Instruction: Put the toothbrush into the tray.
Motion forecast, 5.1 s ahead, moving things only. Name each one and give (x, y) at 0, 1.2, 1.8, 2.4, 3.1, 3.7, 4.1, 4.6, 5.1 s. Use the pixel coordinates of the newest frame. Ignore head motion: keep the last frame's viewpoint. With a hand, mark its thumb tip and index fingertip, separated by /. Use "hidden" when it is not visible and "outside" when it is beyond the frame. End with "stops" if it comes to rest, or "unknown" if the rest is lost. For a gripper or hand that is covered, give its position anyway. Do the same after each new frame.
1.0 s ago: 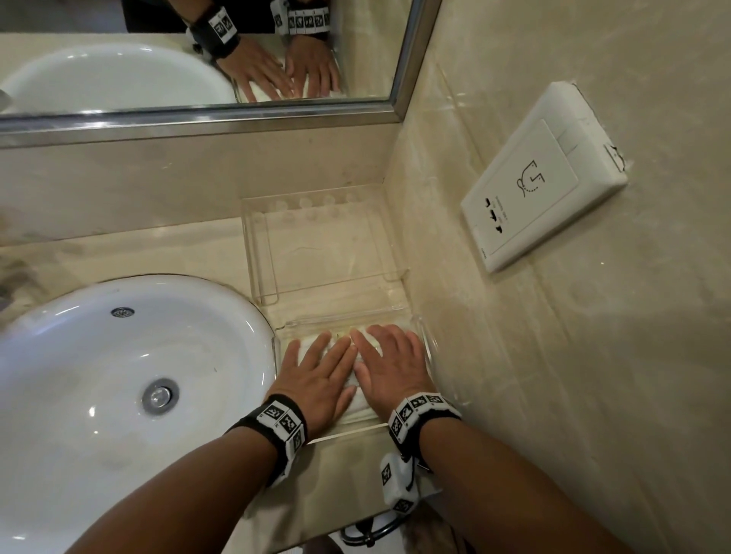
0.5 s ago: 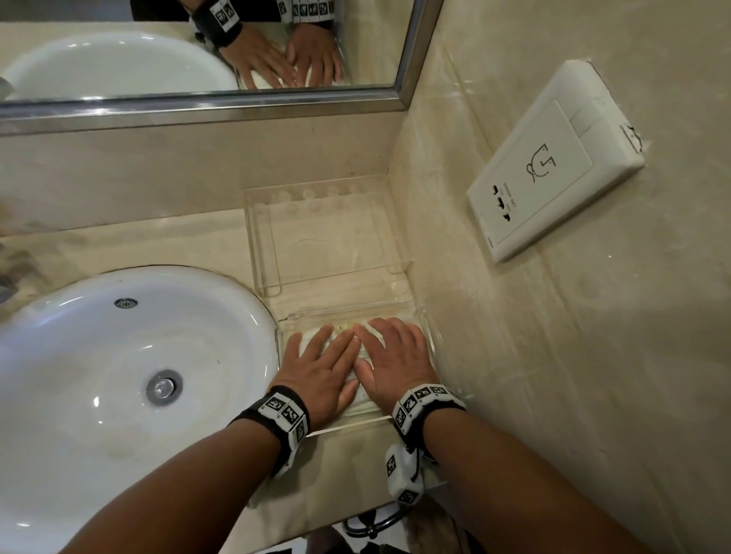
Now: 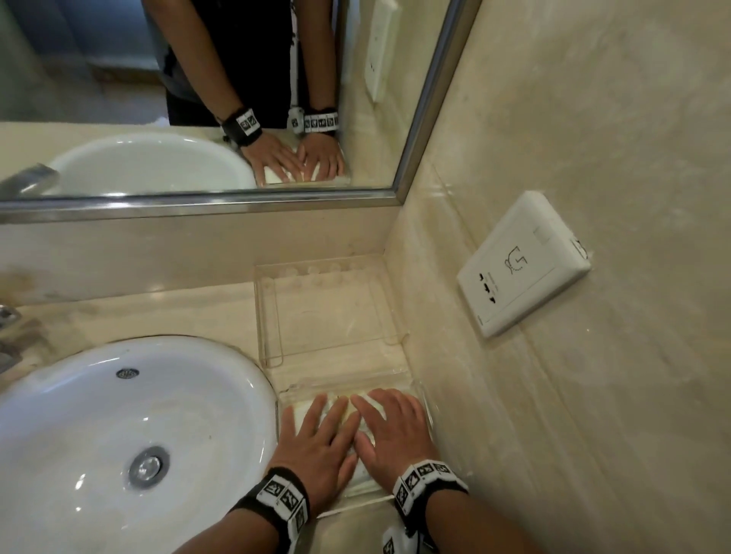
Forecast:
clear plastic drawer tray of toiletries: (354, 440) (355, 438) (349, 416) (344, 391) (342, 387) (340, 375) (338, 355) (333, 334) (330, 317)
left hand: (355, 463)/(351, 428) (326, 524)/(323, 429) (316, 492)/(312, 404) (308, 461)/(309, 385) (303, 461)/(300, 384) (298, 446)/(294, 373) (301, 421)/(295, 352) (297, 391)/(293, 330) (299, 368)/(293, 328)
right hand: (356, 434)/(355, 399) (393, 492)/(380, 521) (387, 464)/(371, 483) (380, 437)/(365, 454) (380, 428)/(367, 444) (373, 415)/(359, 434) (370, 396)/(357, 411) (360, 370)/(342, 387) (359, 351)/(343, 371)

